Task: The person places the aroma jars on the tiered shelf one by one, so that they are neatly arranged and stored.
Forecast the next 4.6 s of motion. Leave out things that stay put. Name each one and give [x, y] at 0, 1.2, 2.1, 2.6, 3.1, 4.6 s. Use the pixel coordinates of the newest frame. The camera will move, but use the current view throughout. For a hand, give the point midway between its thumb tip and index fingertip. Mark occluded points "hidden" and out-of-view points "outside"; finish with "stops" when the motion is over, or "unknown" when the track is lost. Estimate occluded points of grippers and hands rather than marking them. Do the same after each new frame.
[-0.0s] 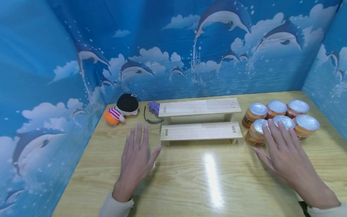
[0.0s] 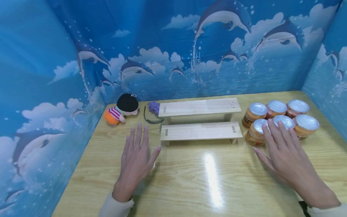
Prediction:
orange aroma jar with silver lid: [304, 127] [304, 127] [304, 127] [303, 129] [303, 129] [308, 103]

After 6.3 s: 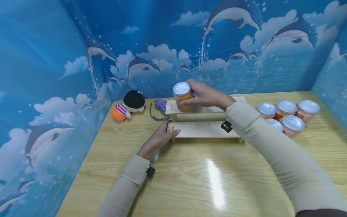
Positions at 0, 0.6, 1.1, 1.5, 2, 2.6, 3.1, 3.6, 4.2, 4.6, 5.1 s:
pink-orange aroma jar with silver lid: [291, 127] [291, 127] [291, 127] [291, 127] [291, 127] [291, 127] [291, 127] [293, 128] [293, 128] [298, 126] [308, 115]
right hand: [182, 94] [181, 94] [197, 92] [224, 92] [262, 101] [289, 115] [293, 122] [286, 127] [286, 125] [292, 122] [302, 115]

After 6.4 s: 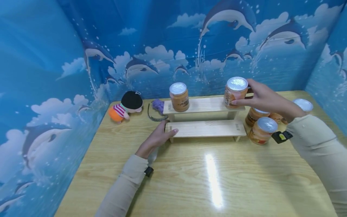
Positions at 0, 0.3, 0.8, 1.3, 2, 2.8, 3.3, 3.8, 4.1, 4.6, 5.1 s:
pink-orange aroma jar with silver lid: [236, 93] [220, 93] [205, 94] [202, 95] stops
right hand: [235, 92] [219, 92] [204, 94] [201, 95] [218, 95] [253, 105] [268, 118] [268, 128] [263, 129] stops

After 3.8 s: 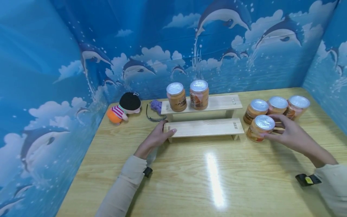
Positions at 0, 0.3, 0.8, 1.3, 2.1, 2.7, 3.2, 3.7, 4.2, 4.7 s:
orange aroma jar with fruit label: [260, 128] [261, 128] [261, 128] [261, 128] [268, 112] [251, 98] [230, 95] [223, 93] stops
right hand: [265, 125] [260, 127] [259, 127] [259, 127] [264, 114] [248, 99] [228, 95] [220, 92] [219, 91] [241, 88]

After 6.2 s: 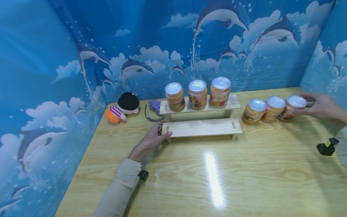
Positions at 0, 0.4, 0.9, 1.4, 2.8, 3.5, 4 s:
pink aroma jar with silver lid: [292, 108] [292, 108] [292, 109] [293, 117] [260, 122] [213, 123] [194, 124]
right hand: [297, 102] [292, 104] [291, 107] [294, 115] [259, 118] [209, 124] [191, 124]

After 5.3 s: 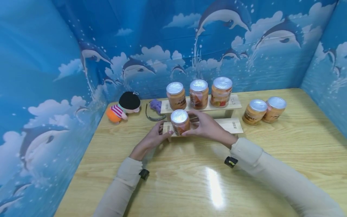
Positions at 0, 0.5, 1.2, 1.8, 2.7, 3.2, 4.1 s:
peach aroma jar with silver lid: [274, 110] [274, 110] [274, 110] [274, 110] [274, 109] [277, 114] [277, 125]
right hand: [183, 124] [208, 125] [259, 112] [281, 103] [272, 109] [276, 113] [277, 123]

